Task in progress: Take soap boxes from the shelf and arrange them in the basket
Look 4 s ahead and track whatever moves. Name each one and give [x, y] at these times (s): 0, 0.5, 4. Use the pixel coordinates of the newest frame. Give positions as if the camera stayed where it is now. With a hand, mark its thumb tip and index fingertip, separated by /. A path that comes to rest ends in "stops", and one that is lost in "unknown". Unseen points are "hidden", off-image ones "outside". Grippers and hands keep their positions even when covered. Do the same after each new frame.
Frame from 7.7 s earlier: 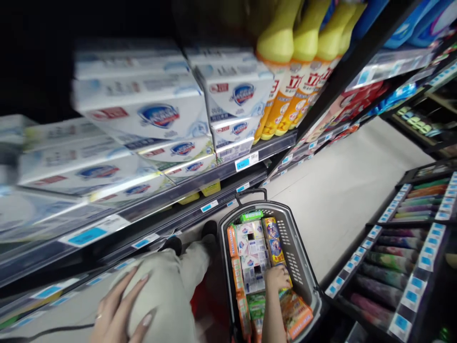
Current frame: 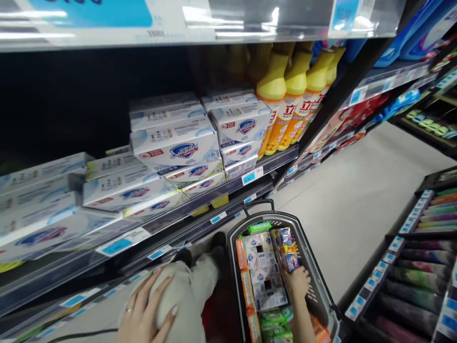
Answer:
yellow OMO soap pack: [291, 260] [284, 241] hidden
left hand: [171, 304]/[173, 277] [171, 303]/[172, 277] [151, 304]/[159, 274]
right hand: [286, 266]/[300, 270] [280, 244]/[292, 242] unknown

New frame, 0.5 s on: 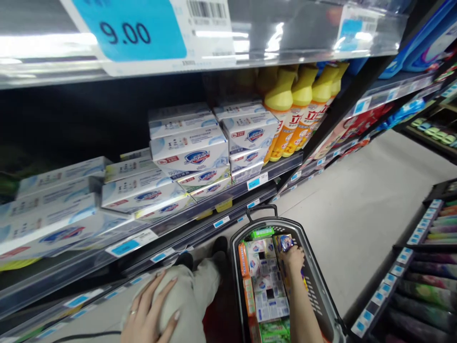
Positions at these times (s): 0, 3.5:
left hand: [175, 306]/[177, 279] [155, 307]/[164, 276]

